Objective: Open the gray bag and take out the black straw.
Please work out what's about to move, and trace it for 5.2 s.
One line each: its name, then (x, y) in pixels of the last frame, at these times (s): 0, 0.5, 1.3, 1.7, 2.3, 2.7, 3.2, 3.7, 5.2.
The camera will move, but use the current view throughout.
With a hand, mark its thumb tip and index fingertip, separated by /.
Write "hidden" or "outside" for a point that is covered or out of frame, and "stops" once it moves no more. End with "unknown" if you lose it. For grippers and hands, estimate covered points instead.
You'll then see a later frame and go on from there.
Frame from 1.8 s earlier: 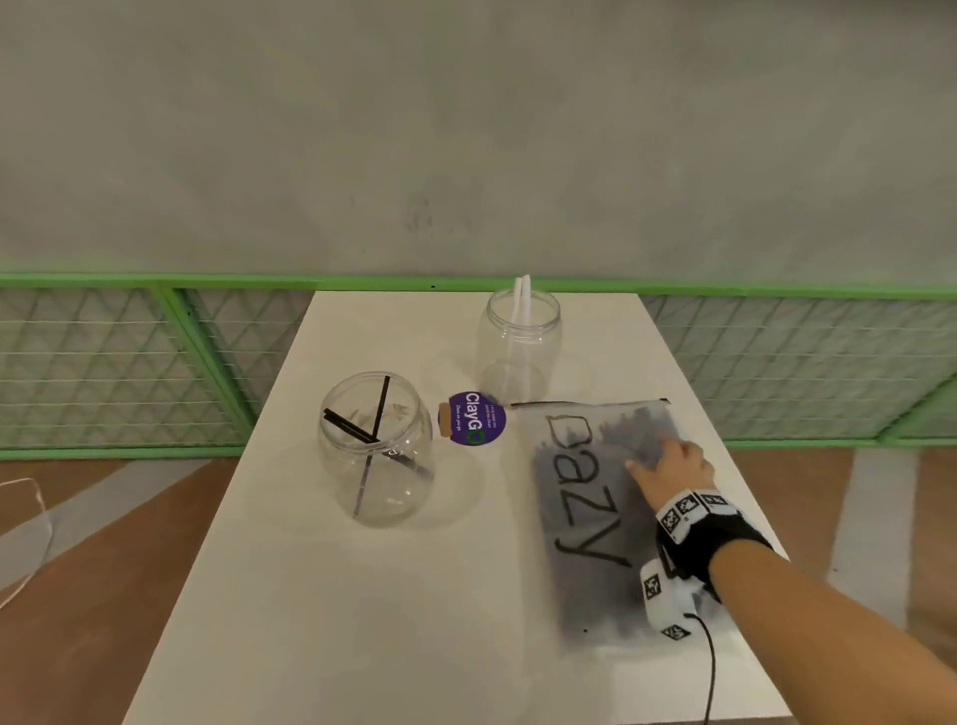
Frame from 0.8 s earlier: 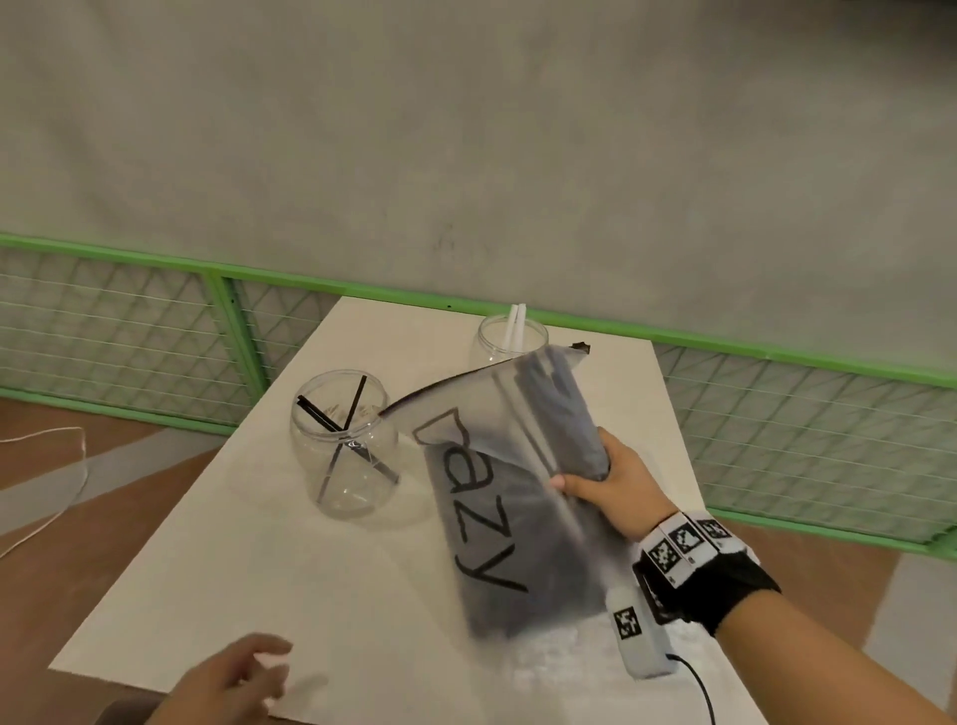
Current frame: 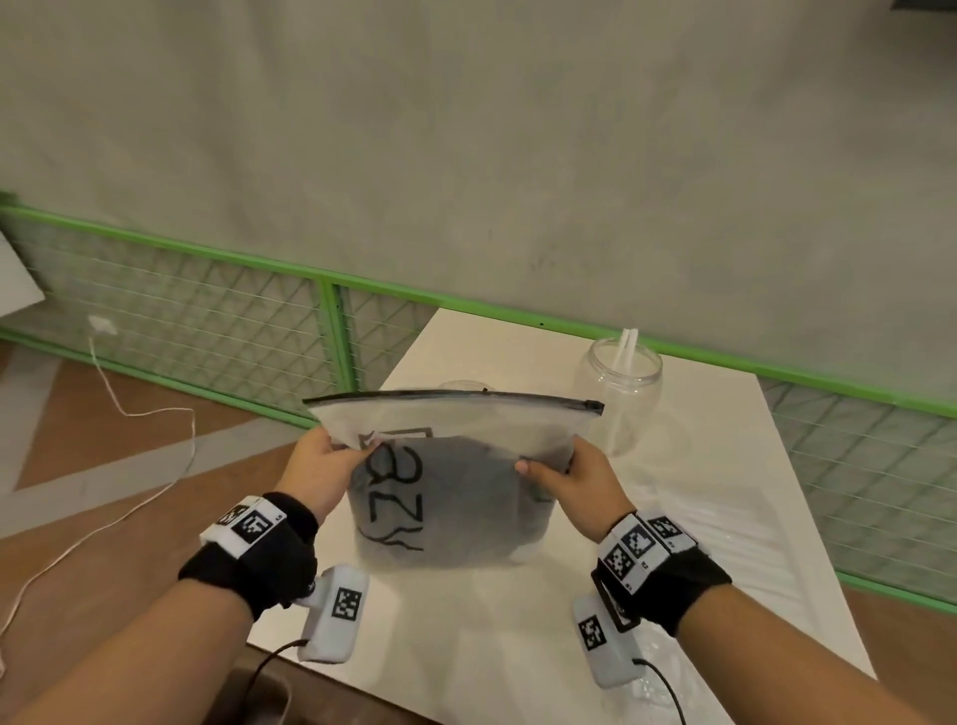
gray zip bag: (452, 478) (424, 457) (416, 468) (452, 469) (441, 462) (443, 465) (449, 491) (466, 500) (462, 509)
left hand: (379, 437)/(386, 424) (346, 359)/(342, 347) (574, 389)/(566, 386) (454, 363)/(459, 363) (348, 356)/(357, 330) (399, 391)/(411, 399) (413, 455)/(407, 457) (469, 514)/(467, 482) (435, 519)/(433, 432)
right hand: (522, 463)/(528, 449) (535, 400)/(545, 384) (570, 399)/(562, 397) (602, 395)/(593, 403) (604, 392)/(596, 395) (582, 383)/(583, 372) (534, 504)/(532, 467) (520, 492)/(513, 477) (485, 499)/(493, 473)

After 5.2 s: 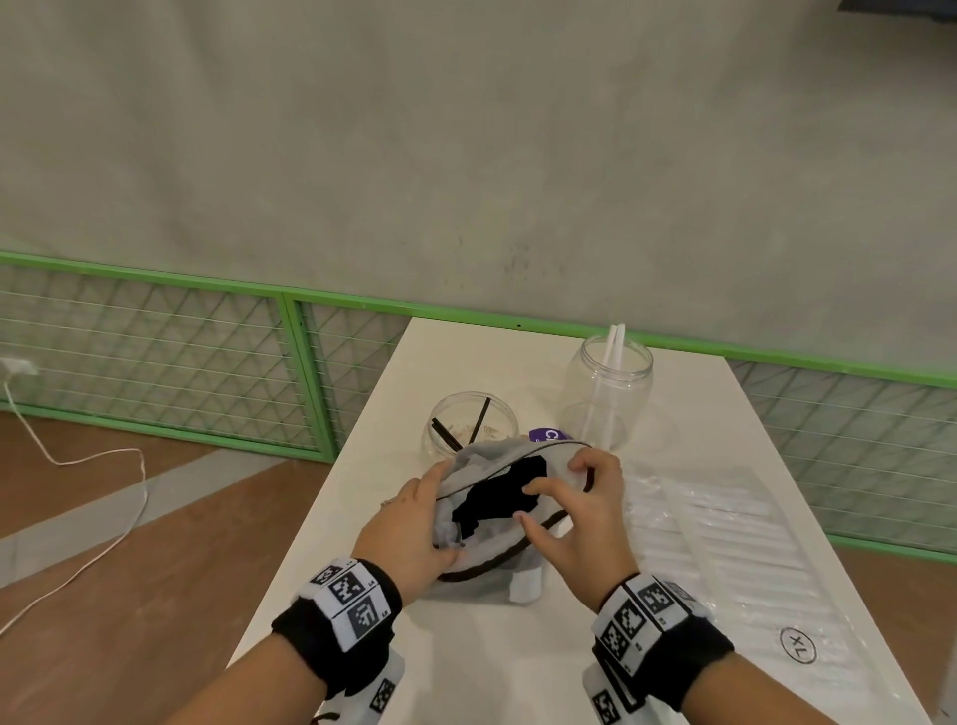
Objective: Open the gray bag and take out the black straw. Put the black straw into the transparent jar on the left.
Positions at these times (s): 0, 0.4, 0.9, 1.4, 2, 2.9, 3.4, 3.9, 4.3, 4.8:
gray zip bag: (493, 531) (487, 530) (484, 541) (490, 544) (498, 560) (491, 575) (467, 556) (460, 568) (433, 562) (435, 561)
left hand: (464, 544)/(450, 453) (449, 532)/(447, 496) (479, 573)/(444, 462) (468, 537)/(464, 495) (494, 466)/(497, 451) (438, 488)/(437, 495) (455, 532)/(443, 449) (436, 545)/(428, 485) (410, 530)/(374, 441) (440, 512)/(444, 466)
right hand: (516, 517)/(525, 490) (535, 524)/(537, 445) (499, 559)/(518, 441) (516, 564)/(525, 457) (519, 564)/(538, 473) (523, 559)/(529, 519) (501, 542)/(501, 518) (477, 551)/(486, 488) (450, 526)/(461, 488) (446, 512)/(468, 482)

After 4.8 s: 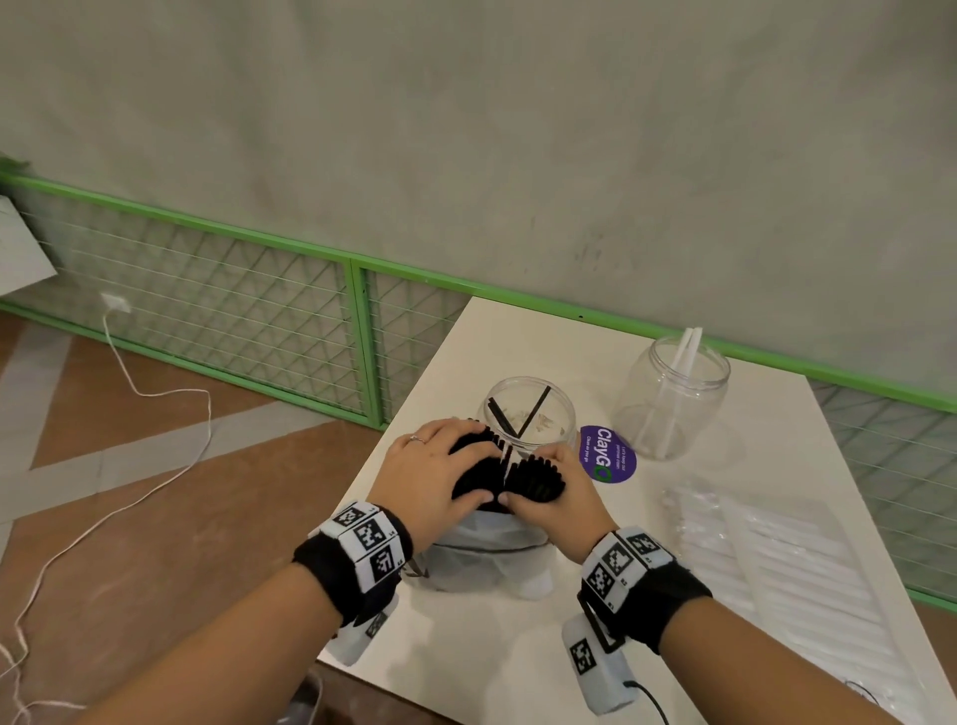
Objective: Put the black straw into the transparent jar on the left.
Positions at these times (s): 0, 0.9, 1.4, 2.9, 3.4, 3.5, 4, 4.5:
bundle of black straws: (534, 481) (625, 353) (529, 414) hidden hidden hidden hidden hidden
bundle of black straws: hidden hidden hidden (536, 456) (593, 360) (594, 345) (531, 414) hidden
left hand: (492, 498)/(499, 452) (477, 501)/(478, 448) (482, 506)/(486, 451) (476, 489)/(481, 447) (474, 490)/(483, 449) (474, 491)/(483, 449) (467, 493)/(477, 449) (460, 494)/(469, 447)
right hand: (498, 498)/(523, 472) (623, 305)/(620, 311) (545, 385)/(582, 365) (522, 421)/(525, 416) (601, 302)/(610, 299) (599, 286)/(606, 285) (538, 374)/(570, 347) (503, 403)/(521, 357)

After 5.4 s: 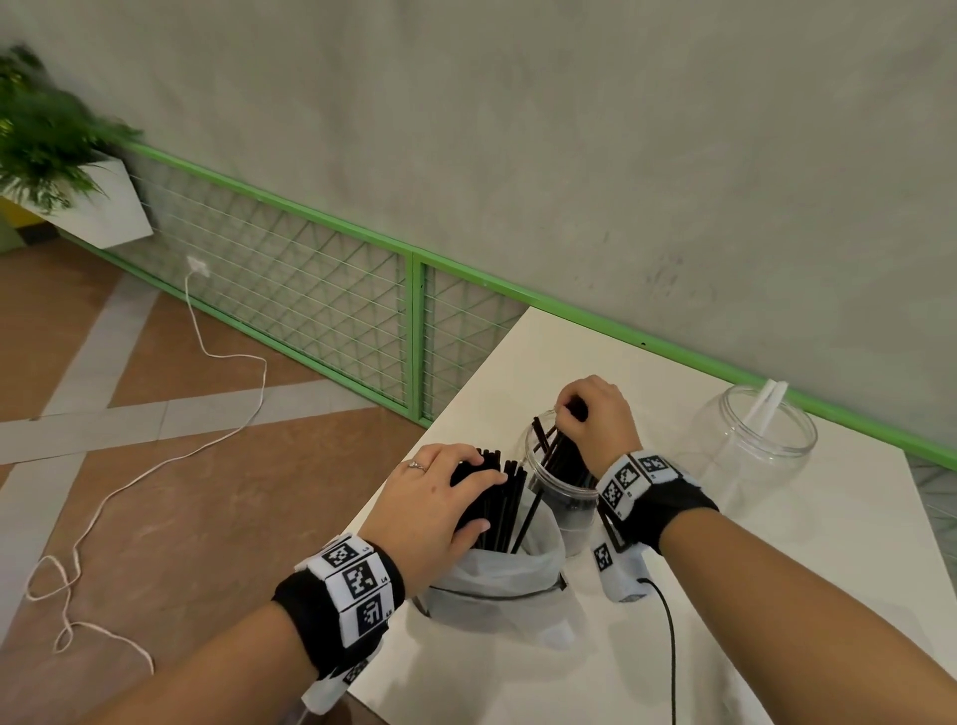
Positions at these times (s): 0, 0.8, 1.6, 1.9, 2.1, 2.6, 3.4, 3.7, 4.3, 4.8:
gray zip bag: (501, 583) (500, 588) (500, 586) (497, 587) (500, 589) (490, 585) (490, 609) (481, 618) (484, 614) (489, 614)
bundle of black straws: hidden hidden hidden hidden hidden hidden hidden hidden (546, 539) (601, 517)
left hand: (483, 529)/(499, 478) (485, 536)/(501, 483) (480, 532)/(495, 482) (480, 534)/(495, 482) (484, 537)/(501, 486) (471, 533)/(487, 481) (489, 549)/(503, 490) (492, 551)/(493, 463) (492, 541)/(496, 481) (495, 545)/(504, 508)
right hand: (561, 411)/(558, 411) (536, 442)/(527, 426) (573, 403)/(576, 386) (587, 410)/(588, 386) (567, 443)/(565, 408) (566, 406)/(571, 409) (498, 547)/(522, 490) (473, 558)/(502, 472) (507, 541)/(519, 540) (593, 456)/(592, 469)

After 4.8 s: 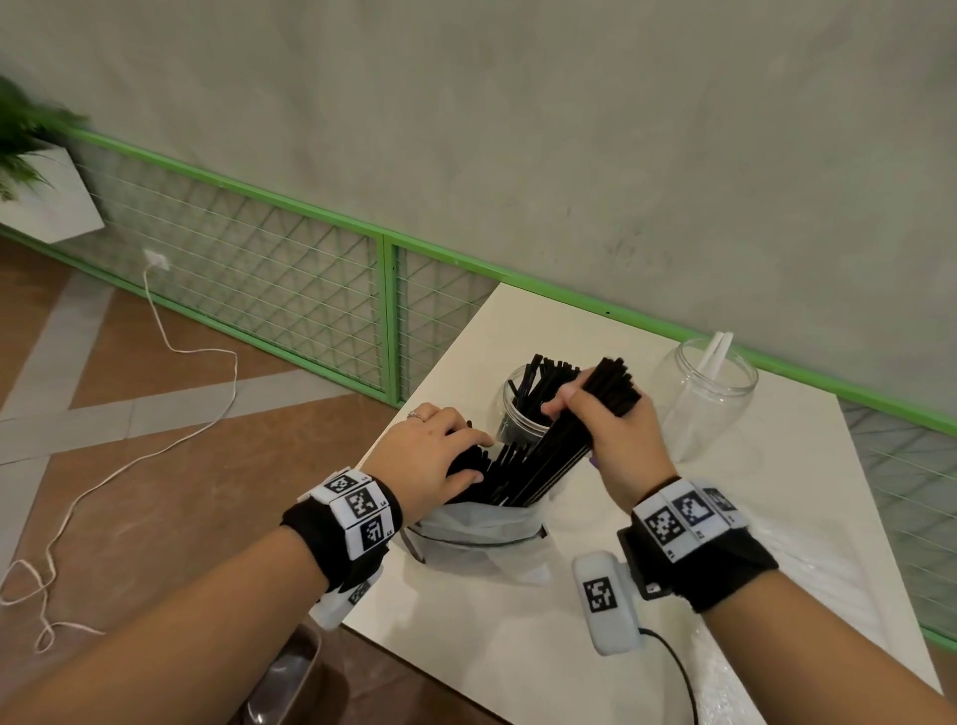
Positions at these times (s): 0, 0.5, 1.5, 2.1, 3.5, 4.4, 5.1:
gray zip bag: (478, 535) (482, 536) (482, 529) (480, 526) (458, 546) (462, 545) (467, 536)
bundle of black straws: (571, 433) (602, 344) (528, 399) hidden hidden hidden hidden
left hand: (481, 475)/(487, 447) (481, 473)/(486, 451) (479, 472)/(486, 447) (474, 471)/(481, 445) (472, 475)/(450, 396) (473, 466)/(480, 437) (466, 457)/(472, 444)
right hand: (562, 384)/(562, 391) (611, 285)/(614, 288) (503, 387)/(519, 350) (534, 361)/(537, 358) (464, 495)/(500, 423) (465, 502)/(492, 438) (470, 462)/(483, 448)

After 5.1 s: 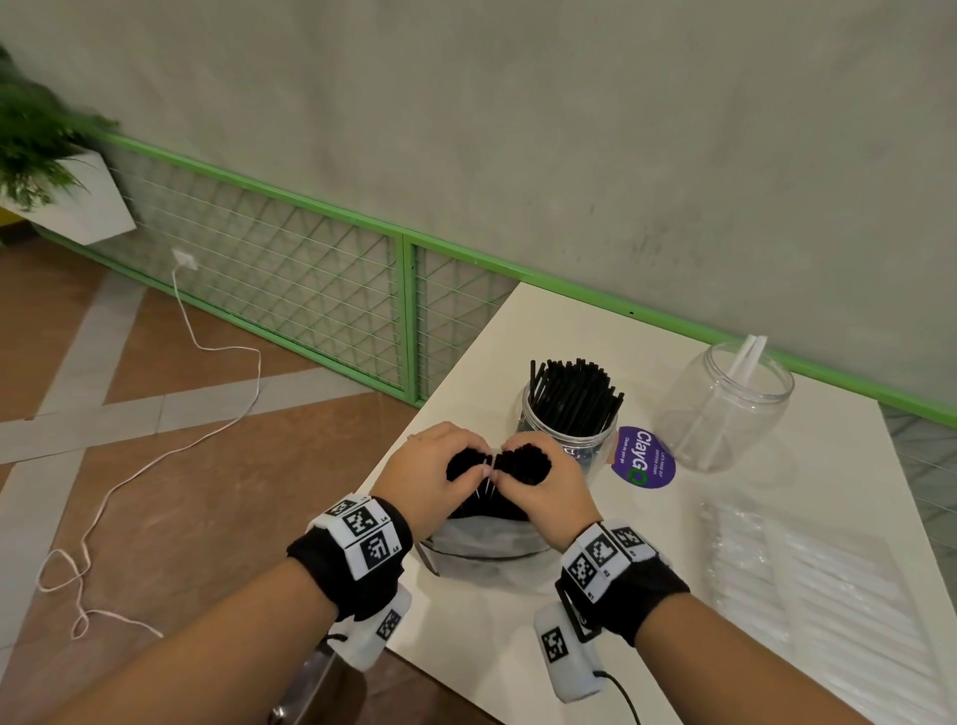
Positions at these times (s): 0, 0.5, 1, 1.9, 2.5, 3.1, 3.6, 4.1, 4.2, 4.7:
gray zip bag: (484, 549) (495, 541) (503, 536) (503, 540) (503, 536) (506, 533) (505, 535) (501, 534) (503, 537) (486, 545)
bundle of black straws: (520, 471) (545, 455) (638, 348) (576, 390) hidden hidden hidden hidden hidden hidden
single black straw: hidden hidden (545, 507) (545, 507) (545, 507) (545, 507) (545, 507) (550, 508) (534, 499) (496, 481)
right hand: (489, 472)/(502, 458) (528, 419)/(541, 407) (674, 275)/(697, 270) (558, 369)/(572, 337) (548, 379)/(552, 350) (534, 388)/(559, 337) (549, 376)/(559, 357) (554, 511)/(550, 502) (555, 491)/(552, 487) (493, 478)/(481, 453)

